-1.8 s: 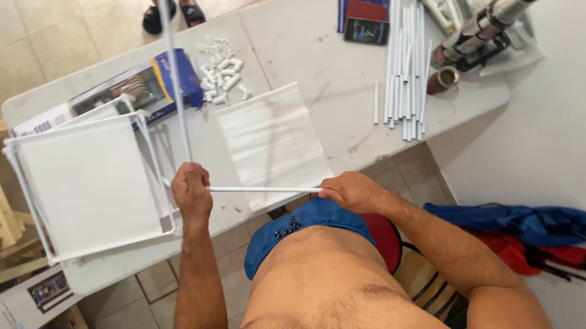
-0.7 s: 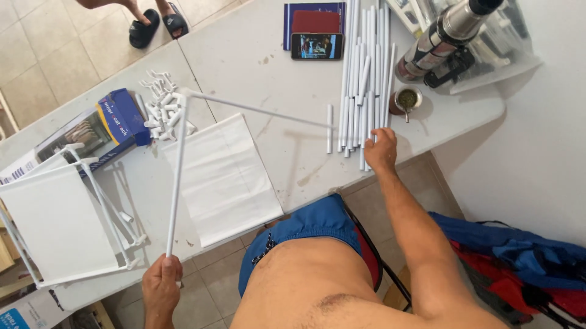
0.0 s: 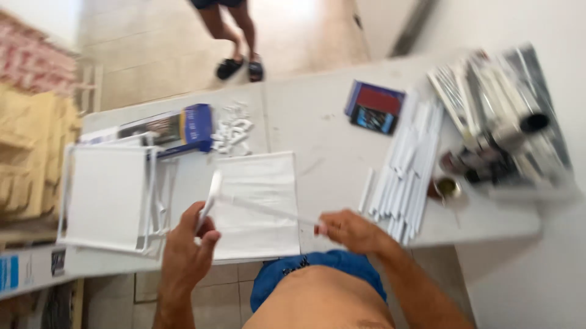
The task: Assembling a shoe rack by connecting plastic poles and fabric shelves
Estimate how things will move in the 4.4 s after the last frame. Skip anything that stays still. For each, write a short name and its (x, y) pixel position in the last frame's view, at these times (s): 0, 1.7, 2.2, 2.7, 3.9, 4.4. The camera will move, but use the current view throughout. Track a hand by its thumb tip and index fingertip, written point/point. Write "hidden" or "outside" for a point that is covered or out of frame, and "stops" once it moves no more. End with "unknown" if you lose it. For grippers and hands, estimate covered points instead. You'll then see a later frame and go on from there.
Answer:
white plastic pole: (207, 210) hidden hidden (151, 278) outside (122, 280)
white plastic pole: (275, 213) (388, 190) (412, 178) hidden hidden hidden
white plastic corner connector: (216, 186) hidden hidden hidden hidden (235, 263)
right hand: (318, 227)/(319, 238) (384, 199)/(384, 201) (402, 207)/(413, 195) (370, 208)/(369, 202) (360, 197)/(356, 193) (246, 262)/(245, 251)

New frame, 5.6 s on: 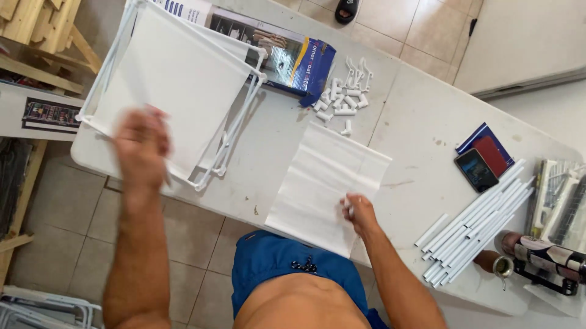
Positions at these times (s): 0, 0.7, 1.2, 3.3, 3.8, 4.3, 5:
white plastic pole: (154, 133) (252, 203) hidden hidden hidden hidden hidden
white plastic corner connector: (347, 205) (348, 133) stops
white fabric shelf panel: (169, 91) (169, 91) (169, 91) (169, 91) (156, 92) (115, 73) (275, 234)
white plastic pole: (201, 38) (201, 38) hidden hidden (80, 51) outside (385, 205)
white plastic corner connector: hidden hidden hidden hidden hidden outside (302, 157)
white pole frame with connectors: (229, 133) (229, 133) (229, 133) (229, 133) (214, 130) (182, 175) (186, 268)
left hand: (152, 110)/(161, 122) (250, 205)/(254, 202) (378, 245)/(389, 242) (176, 177)/(175, 178) (164, 164)/(164, 160) (86, 171)/(101, 173) (118, 223)/(126, 214)
right hand: (348, 195)/(350, 197) (335, 163)/(336, 160) (393, 259)/(387, 263) unknown

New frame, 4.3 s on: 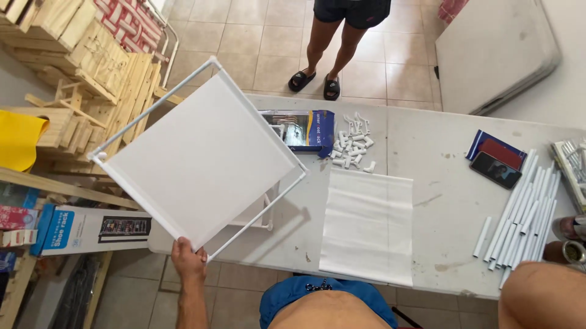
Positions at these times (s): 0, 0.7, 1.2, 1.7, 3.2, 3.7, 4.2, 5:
white fabric shelf panel: (200, 160) (348, 210) (268, 261) (197, 235) (208, 220) (246, 217) (255, 221) (142, 235)
white plastic pole: (156, 108) (418, 175) hidden hidden (281, 182) (283, 178) (383, 116) (541, 90)
white plastic corner connector: (97, 157) (352, 140) (389, 299) hidden hidden hidden (339, 326) outside
white plastic corner connector: (214, 61) hidden hidden hidden (143, 56) (216, 81) (266, 55) outside
white pole frame with connectors: (256, 217) (292, 249) (192, 228) (117, 203) (81, 255) (136, 229) (183, 207) (180, 255)
left hand: (182, 237)/(191, 238) (239, 230)/(236, 235) outside/(337, 283) (318, 323)/outside (149, 80)/(136, 83) (256, 134)/(253, 133) (298, 301)/(283, 316) (317, 297)/(295, 317)
right hand: (479, 238)/(521, 181) (418, 208)/(428, 180) (378, 303)/outside outside (349, 286)/(354, 267) unknown

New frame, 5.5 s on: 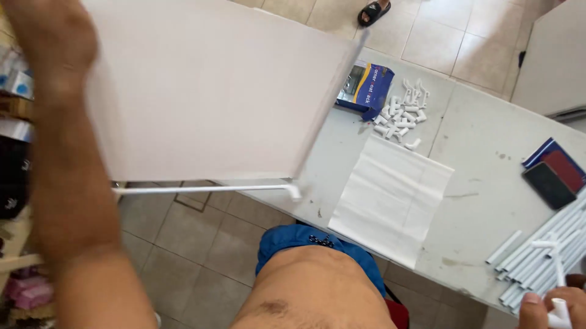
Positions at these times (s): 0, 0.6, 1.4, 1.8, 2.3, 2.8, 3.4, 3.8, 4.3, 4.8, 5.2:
white fabric shelf panel: (215, 91) (287, 125) (299, 131) stops
white plastic pole: (559, 272) (507, 236) (385, 210) (401, 240) (484, 281) (351, 224) (365, 200) (501, 236) outside outside outside
white plastic corner connector: (559, 315) (508, 306) (469, 311) outside outside (428, 231) hidden hidden hidden hidden hidden
white plastic corner connector: (547, 245) (498, 192) (315, 131) (347, 157) (385, 189) hidden hidden hidden (533, 292) outside outside
white pole frame with connectors: (206, 189) (294, 180) (299, 182) stops
left hand: outside (245, 91)/(228, 78) (343, 151)/(336, 155) (336, 184)/(337, 182) (389, 207)/(399, 207) (313, 258)/(314, 256) (322, 233)/(327, 230) (395, 213)/(405, 210) (539, 306)/(547, 307) outside outside
right hand: (525, 291)/(534, 319) (487, 288)/(487, 299) (455, 285)/(451, 283) (482, 312)/(482, 307) outside (426, 227)/(430, 223) (420, 164)/(408, 162) (491, 226)/(468, 223) outside outside outside

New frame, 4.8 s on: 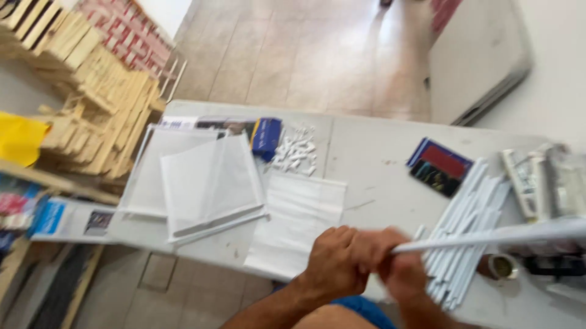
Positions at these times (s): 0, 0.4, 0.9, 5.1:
white plastic pole: (467, 240) (585, 276) outside hidden
white plastic corner connector: (359, 272) (413, 294) (439, 292) (305, 274)
left hand: (371, 260)/(361, 260) (414, 309)/(411, 305) (440, 301)/(421, 295) (314, 275)/(304, 280)
right hand: (411, 268)/(392, 268) (511, 302)/(469, 306) (562, 297)/(508, 299) unknown

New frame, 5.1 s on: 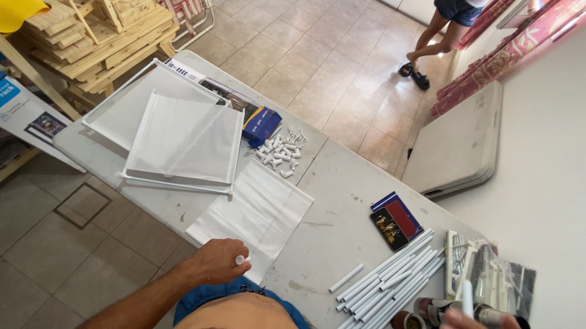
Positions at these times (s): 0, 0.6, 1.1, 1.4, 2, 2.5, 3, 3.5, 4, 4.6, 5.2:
white fabric shelf panel: (185, 139) (185, 139) (185, 139) (185, 139) (185, 139) (185, 139) (185, 139) (183, 148) (177, 171) (229, 214) (286, 196)
white plastic pole: hidden (344, 300) (388, 303) hidden hidden hidden hidden hidden hidden hidden hidden
white plastic corner connector: (242, 260) (226, 270) (232, 261) (244, 265) (298, 282) hidden hidden hidden hidden hidden hidden
white pole frame with connectors: (176, 185) (176, 185) (176, 185) (176, 185) (176, 185) (176, 185) (176, 185) (144, 187) (100, 125) (125, 153) (79, 70)
left hand: (250, 264)/(239, 266) (237, 271)/(218, 275) (243, 265)/(227, 270) (257, 272)/(248, 269) (235, 285)/(243, 262) (172, 269)/(179, 253) (114, 176)/(104, 175) (93, 157)/(98, 159) (59, 83)/(73, 75) (106, 88)/(120, 99) (90, 86)/(90, 92)

